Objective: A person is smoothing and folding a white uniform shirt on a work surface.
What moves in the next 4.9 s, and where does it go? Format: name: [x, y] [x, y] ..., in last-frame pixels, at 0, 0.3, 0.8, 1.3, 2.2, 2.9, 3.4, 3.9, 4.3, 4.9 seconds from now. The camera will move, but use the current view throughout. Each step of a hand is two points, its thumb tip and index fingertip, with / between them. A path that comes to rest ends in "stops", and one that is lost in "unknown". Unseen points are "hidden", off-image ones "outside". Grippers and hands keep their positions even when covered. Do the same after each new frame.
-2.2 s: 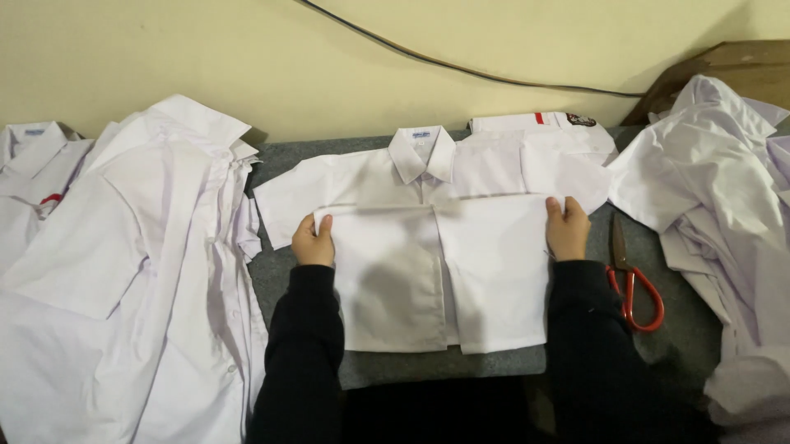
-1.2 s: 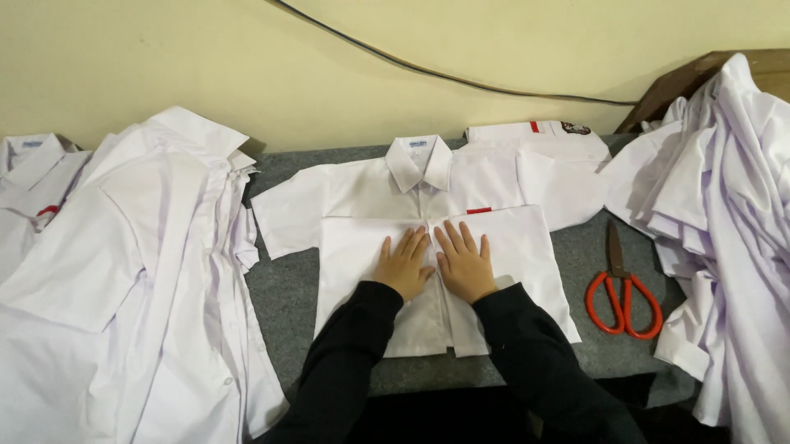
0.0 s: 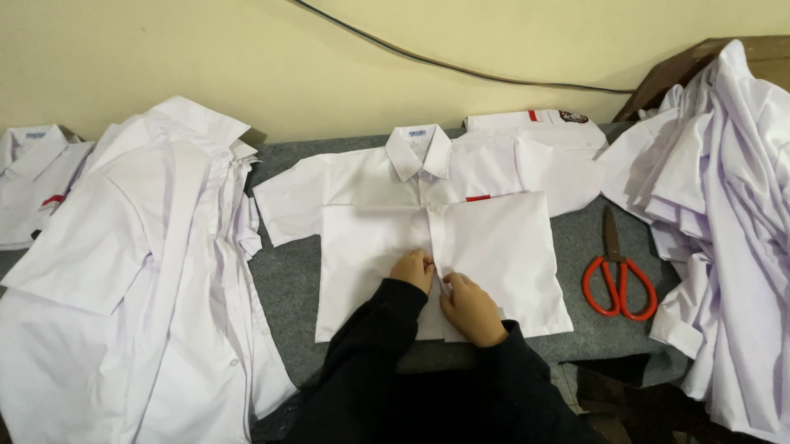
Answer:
right hand: [442, 292]/[446, 282] [432, 272]/[443, 263] [446, 260]/[447, 261] [438, 262]/[441, 260] [437, 263]/[441, 262] [444, 263]/[444, 263] [444, 263]/[441, 260] [433, 269]/[440, 266] stops

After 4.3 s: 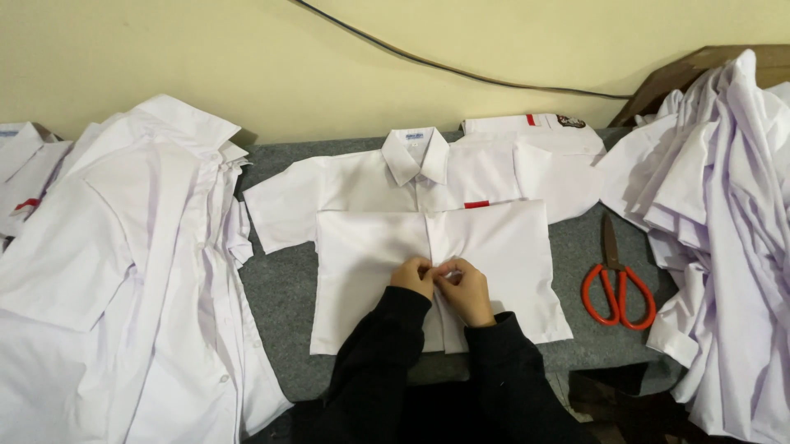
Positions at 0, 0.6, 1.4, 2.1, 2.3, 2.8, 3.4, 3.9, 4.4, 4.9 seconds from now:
left hand: [437, 268]/[430, 267] [430, 267]/[425, 265] [433, 274]/[438, 269] [437, 280]/[431, 268] [436, 279]/[430, 269] [436, 277]/[428, 269] [433, 274]/[420, 268] [432, 275]/[424, 266] [434, 282]/[426, 267] [436, 345]/[433, 329]
right hand: [433, 277]/[439, 272] [431, 278]/[441, 274] [437, 276]/[440, 276] [438, 266]/[442, 277] [436, 263]/[441, 274] [441, 263]/[440, 274] [440, 268]/[441, 276] [441, 271]/[441, 273] [443, 278]/[443, 269] [469, 341]/[459, 320]

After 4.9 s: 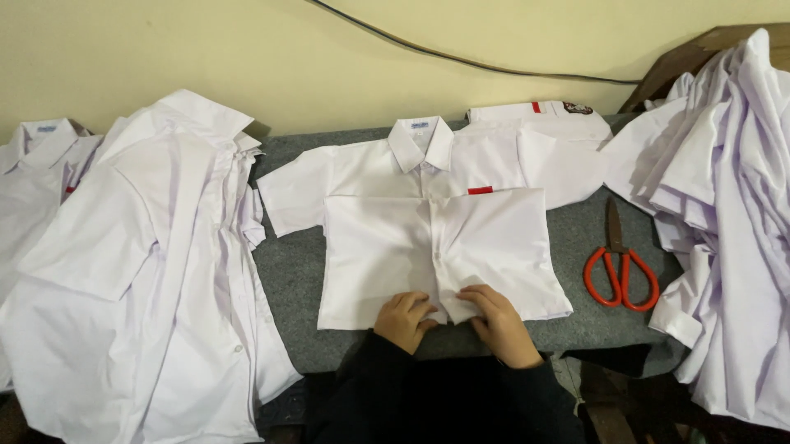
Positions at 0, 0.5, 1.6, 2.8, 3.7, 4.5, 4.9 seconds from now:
white short-sleeved uniform shirt with badge: [434, 228] [435, 228] [438, 252] [436, 262] [435, 247] stops
left hand: [436, 321]/[433, 306] [437, 314]/[433, 314] [459, 374]/[453, 389] [460, 344]/[455, 290] [446, 329]/[453, 298] [383, 227]/[367, 208] [339, 258]/[324, 245]
right hand: [468, 315]/[457, 295] [465, 319]/[454, 309] [486, 383]/[470, 370] [472, 423]/[450, 407] [477, 407]/[451, 365] [478, 226]/[491, 203] [521, 243]/[543, 216]

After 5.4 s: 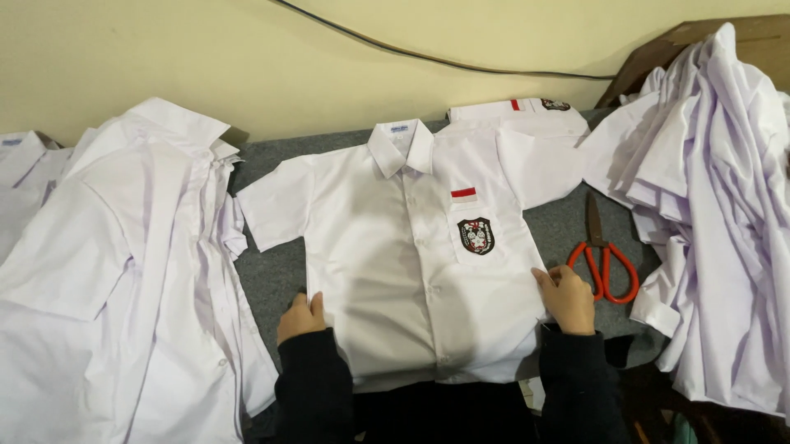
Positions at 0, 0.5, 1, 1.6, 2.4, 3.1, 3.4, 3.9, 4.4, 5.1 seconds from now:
white short-sleeved uniform shirt with badge: [418, 253] [420, 263] [427, 294] [426, 293] [426, 294] [429, 293] [427, 291] stops
left hand: [318, 295]/[309, 307] [306, 349]/[304, 368] [318, 399]/[316, 414] [250, 281]/[236, 284] [250, 287]/[230, 270] [252, 275]/[235, 244] [258, 262]/[239, 238] [389, 234]/[380, 209] [387, 214]/[377, 191] [385, 214]/[372, 186]
right hand: [533, 270]/[550, 277] [566, 309]/[581, 339] [570, 366]/[598, 391] [597, 235]/[618, 232] [600, 219]/[610, 227] [586, 228]/[598, 198] [583, 219]/[618, 178] [444, 213]/[447, 192] [445, 205]/[444, 185] [446, 202]/[450, 181]

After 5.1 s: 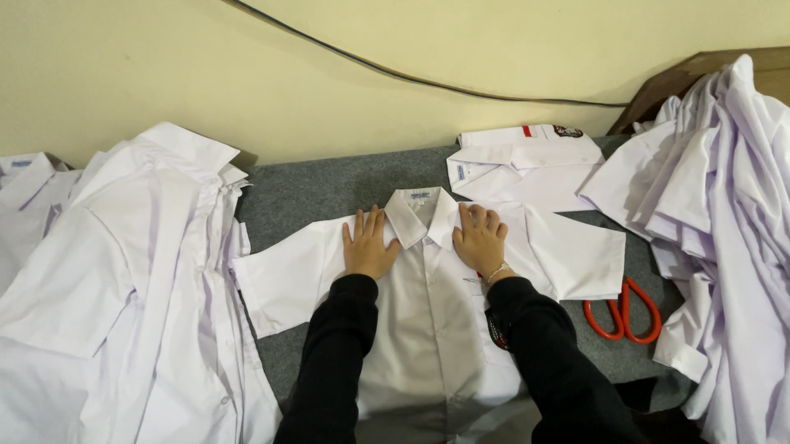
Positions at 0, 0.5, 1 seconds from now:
left hand: [394, 242]/[381, 212] [350, 239]/[347, 216] [290, 242]/[286, 226]
right hand: [456, 230]/[461, 207] [482, 228]/[499, 205] [504, 227]/[524, 206]

